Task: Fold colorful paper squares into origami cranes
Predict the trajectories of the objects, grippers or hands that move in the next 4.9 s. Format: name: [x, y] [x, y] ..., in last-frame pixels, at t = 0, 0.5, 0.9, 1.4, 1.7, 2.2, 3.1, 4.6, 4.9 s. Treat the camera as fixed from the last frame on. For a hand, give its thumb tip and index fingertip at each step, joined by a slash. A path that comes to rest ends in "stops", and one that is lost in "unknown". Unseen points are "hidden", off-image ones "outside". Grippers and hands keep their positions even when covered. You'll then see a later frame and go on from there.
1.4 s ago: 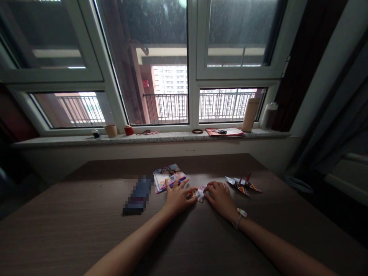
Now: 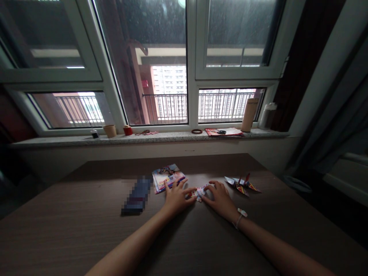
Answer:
right hand: [204, 196]/[205, 191] [201, 202]/[203, 191] [205, 199]/[202, 199] [208, 193]/[204, 191] [209, 189]/[206, 187] [208, 190]/[206, 185] [208, 192]/[209, 191] [203, 197]/[209, 192] [209, 190]/[212, 189]

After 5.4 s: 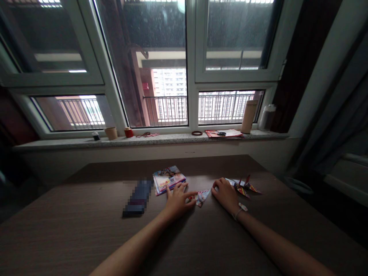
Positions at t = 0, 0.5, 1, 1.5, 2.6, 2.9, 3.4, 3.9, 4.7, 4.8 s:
partly folded colorful origami paper: [201, 197] [199, 197] [199, 190] [196, 190] [200, 190] [200, 191] [200, 190] [201, 190] [199, 196] [200, 196]
left hand: [196, 201]/[198, 193] [194, 201]/[196, 191] [190, 193]/[190, 179] [194, 198]/[195, 190] [193, 201]/[195, 188] [194, 200]/[196, 189] [200, 201]/[195, 187] [197, 199]/[195, 188] [191, 197]/[195, 193] [191, 197]/[195, 193]
right hand: [214, 187]/[214, 188] [206, 193]/[202, 187] [207, 191]/[209, 193] [203, 200]/[201, 197] [206, 195]/[199, 194] [205, 195]/[200, 194] [206, 196]/[199, 194] [205, 198]/[198, 195] [208, 196]/[210, 199] [208, 196]/[209, 195]

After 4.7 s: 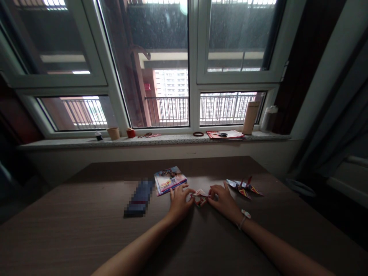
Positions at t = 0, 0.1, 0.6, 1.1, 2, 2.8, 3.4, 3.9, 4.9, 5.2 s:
left hand: [192, 198]/[196, 194] [192, 198]/[196, 194] [193, 200]/[198, 195] [199, 203]/[198, 198] [199, 205]/[201, 199] [199, 203]/[200, 199] [200, 205]/[200, 199] stops
right hand: [209, 198]/[212, 200] [209, 197]/[210, 197] [209, 199]/[202, 199] [210, 200]/[202, 200] [208, 200]/[207, 200] [208, 201]/[206, 201] [207, 203]/[204, 204] [208, 201]/[206, 201] stops

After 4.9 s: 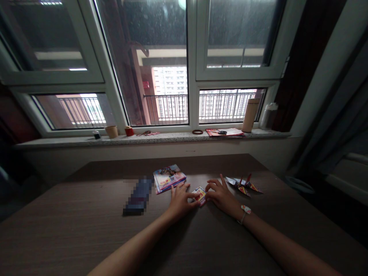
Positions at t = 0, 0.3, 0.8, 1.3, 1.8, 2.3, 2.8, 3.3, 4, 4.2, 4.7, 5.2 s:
left hand: [200, 203]/[199, 196] [200, 204]/[199, 196] [200, 205]/[198, 198] [202, 205]/[198, 195] [203, 205]/[199, 188] stops
right hand: [208, 197]/[206, 200] [208, 198]/[206, 200] [206, 199]/[205, 197] [206, 200]/[206, 198] [206, 199]/[206, 198] [205, 197]/[206, 198] [205, 197]/[206, 198] [205, 198]/[198, 190] [206, 198]/[199, 189] [206, 198]/[202, 193] [207, 198]/[209, 198] [204, 200]/[198, 198]

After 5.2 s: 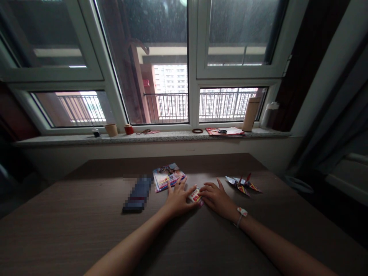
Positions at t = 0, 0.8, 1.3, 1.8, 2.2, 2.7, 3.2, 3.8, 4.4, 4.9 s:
left hand: [201, 203]/[197, 186] [201, 203]/[200, 187] [202, 203]/[199, 188] [199, 204]/[195, 192] [195, 201]/[192, 195] [195, 200]/[198, 191] stops
right hand: [204, 199]/[198, 196] [203, 198]/[201, 198] [204, 197]/[201, 196] [205, 197]/[201, 196] [205, 198]/[202, 197] [206, 198]/[200, 195] [206, 198]/[199, 189] [206, 198]/[204, 193] [206, 197]/[208, 193] [206, 199]/[199, 195]

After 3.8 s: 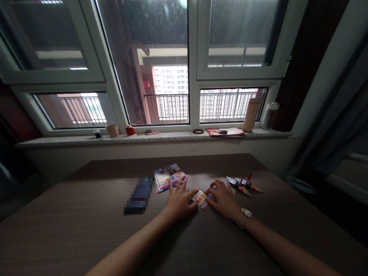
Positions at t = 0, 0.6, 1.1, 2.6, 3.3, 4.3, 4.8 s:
left hand: [198, 201]/[199, 189] [198, 201]/[199, 190] [198, 201]/[199, 189] [196, 201]/[194, 201] [198, 199]/[198, 191] [198, 200]/[198, 194] [197, 201]/[198, 201]

